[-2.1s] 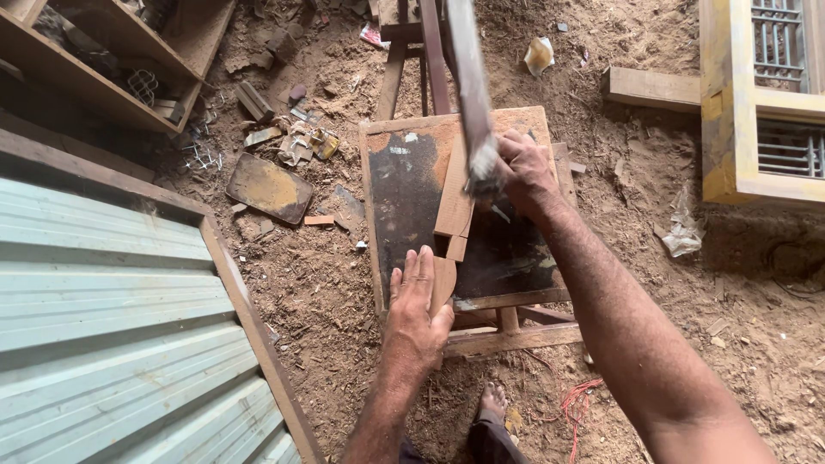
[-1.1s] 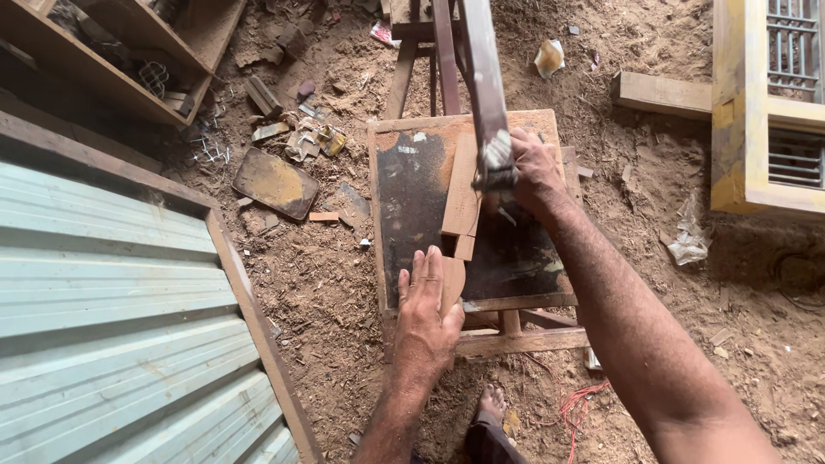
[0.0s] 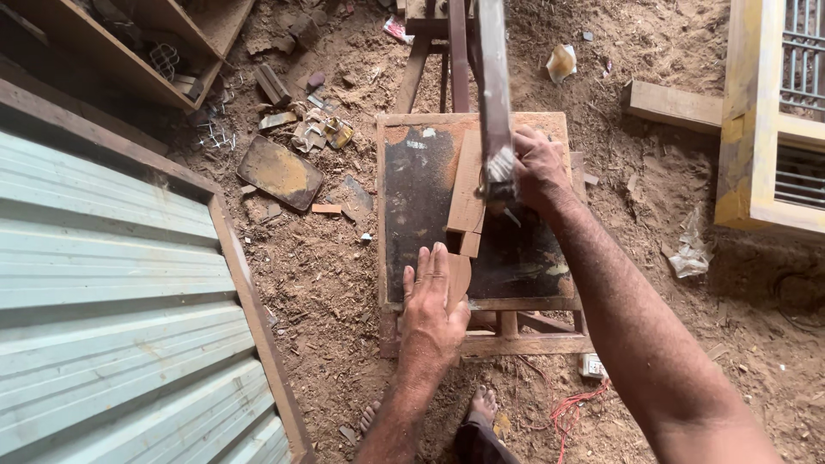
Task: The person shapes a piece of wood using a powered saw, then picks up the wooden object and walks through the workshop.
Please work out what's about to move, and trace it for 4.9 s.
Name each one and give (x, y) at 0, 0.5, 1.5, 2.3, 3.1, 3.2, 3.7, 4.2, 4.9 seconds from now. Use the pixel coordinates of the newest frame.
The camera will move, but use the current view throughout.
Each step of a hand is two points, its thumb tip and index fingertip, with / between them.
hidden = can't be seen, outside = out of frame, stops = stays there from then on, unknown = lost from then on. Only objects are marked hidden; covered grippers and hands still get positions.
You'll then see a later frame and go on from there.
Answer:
left hand: (460, 300)/(433, 245) (462, 300)/(435, 244) (466, 296)/(435, 243) (474, 296)/(440, 245) (480, 292)/(443, 244) (480, 293)/(444, 244) (484, 292)/(449, 245) stops
right hand: (500, 148)/(495, 142) (498, 156)/(493, 150) (508, 134)/(495, 130) (496, 132)/(487, 131) (498, 120)/(486, 113) (498, 118)/(485, 113) (511, 111)/(491, 118) (489, 119)/(483, 121) (476, 131)/(474, 121)

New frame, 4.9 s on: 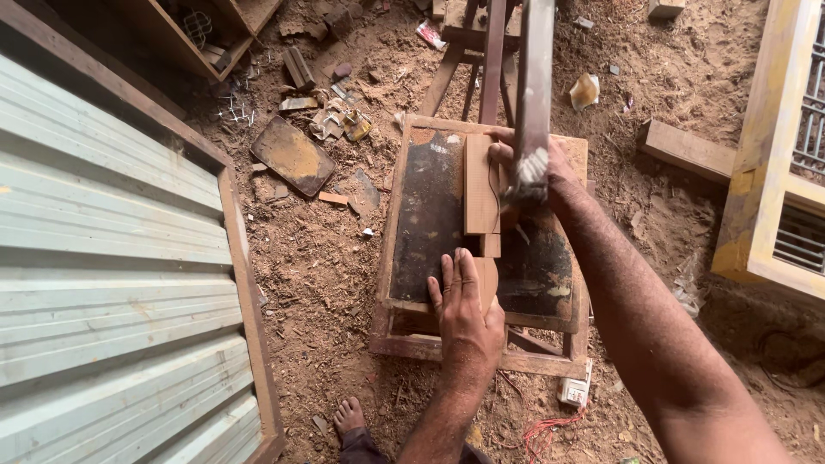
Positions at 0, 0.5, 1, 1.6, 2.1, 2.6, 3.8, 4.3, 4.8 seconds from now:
left hand: (487, 303)/(457, 252) (488, 299)/(457, 249) (492, 298)/(460, 250) (493, 295)/(460, 249) (497, 296)/(461, 251) (502, 292)/(463, 250) (509, 287)/(467, 249) (511, 284)/(469, 247) (514, 282)/(470, 246)
right hand: (497, 147)/(496, 137) (507, 140)/(497, 128) (500, 139)/(491, 129) (499, 131)/(486, 124) (500, 127)/(482, 110) (501, 159)/(480, 119) (489, 144)/(470, 121) (475, 133)/(463, 125) (470, 141)/(452, 127)

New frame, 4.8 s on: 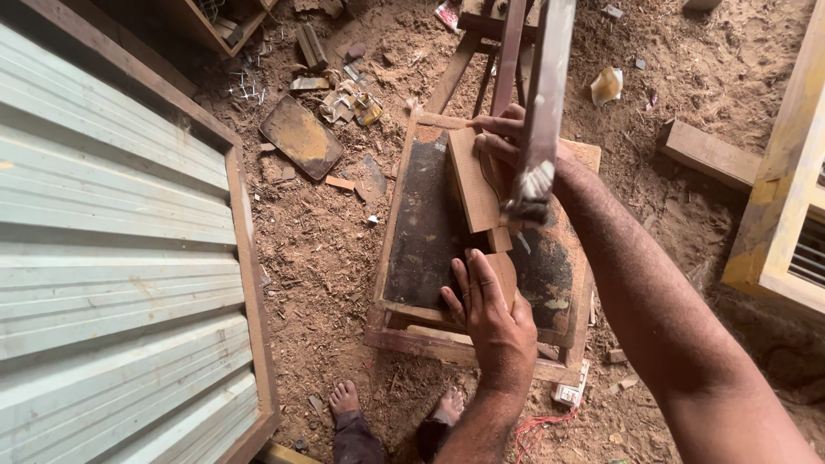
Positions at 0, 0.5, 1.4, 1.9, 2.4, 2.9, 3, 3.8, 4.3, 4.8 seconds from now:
notched wooden piece with curved profile: (489, 224) (489, 223) (491, 223) (492, 223) (490, 221) (465, 261) (447, 278) (396, 304) (414, 316) (396, 387)
small wood offcut: hidden hidden hidden hidden hidden (498, 169) (498, 169) (518, 148) hidden hidden
left hand: (514, 291)/(470, 253) (516, 289)/(472, 252) (520, 288)/(475, 251) (522, 288)/(475, 252) (518, 288)/(475, 253) (487, 329)/(446, 289) (473, 353)/(425, 311) (382, 358)/(384, 325) (392, 363)/(407, 341) (357, 439)/(372, 392)
right hand: (476, 148)/(458, 132) (482, 156)/(459, 127) (453, 140)/(455, 132) (455, 141)/(454, 131) (461, 143)/(449, 135) (552, 188)/(551, 173) (553, 233)/(558, 213) (560, 168)/(569, 163) (484, 404)/(485, 401) outside

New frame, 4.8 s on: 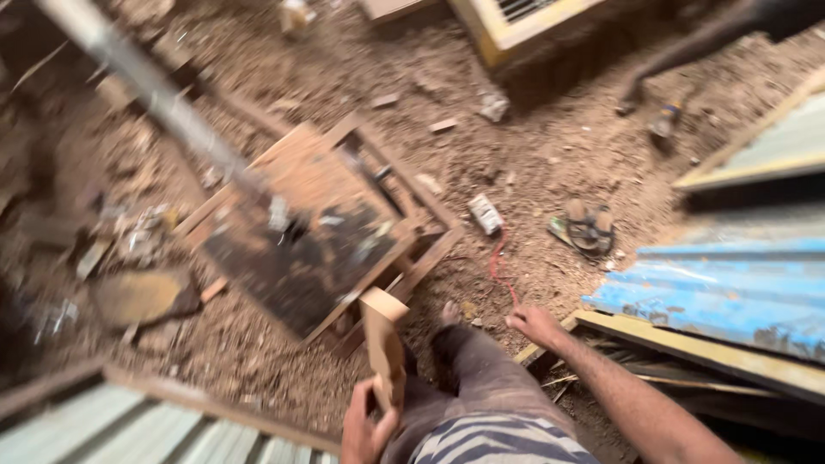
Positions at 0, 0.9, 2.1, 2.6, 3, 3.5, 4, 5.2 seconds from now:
notched wooden piece with curved profile: (385, 358) (525, 335) outside outside outside outside outside hidden
left hand: (397, 407)/(378, 377) (492, 360)/(500, 333) outside outside outside outside outside unknown
right hand: (499, 317)/(502, 322) outside outside outside outside outside outside outside

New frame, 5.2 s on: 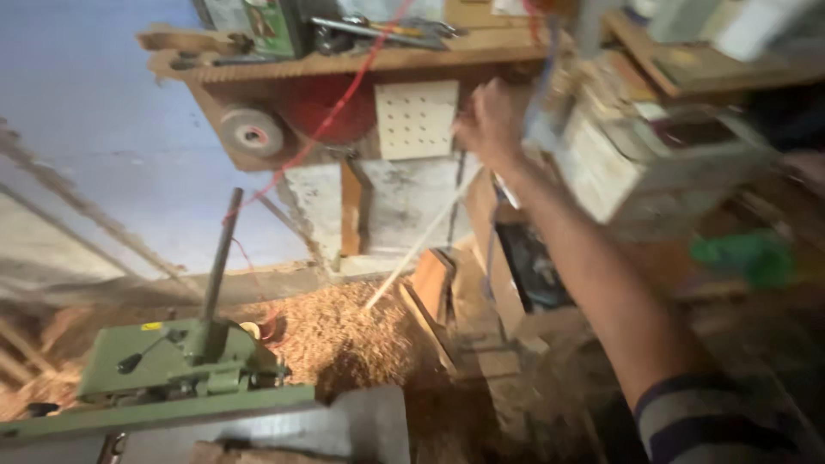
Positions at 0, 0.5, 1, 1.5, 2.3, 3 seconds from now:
right hand: (442, 118)/(470, 78) (451, 15)/outside (443, 79)/(464, 40) outside outside outside

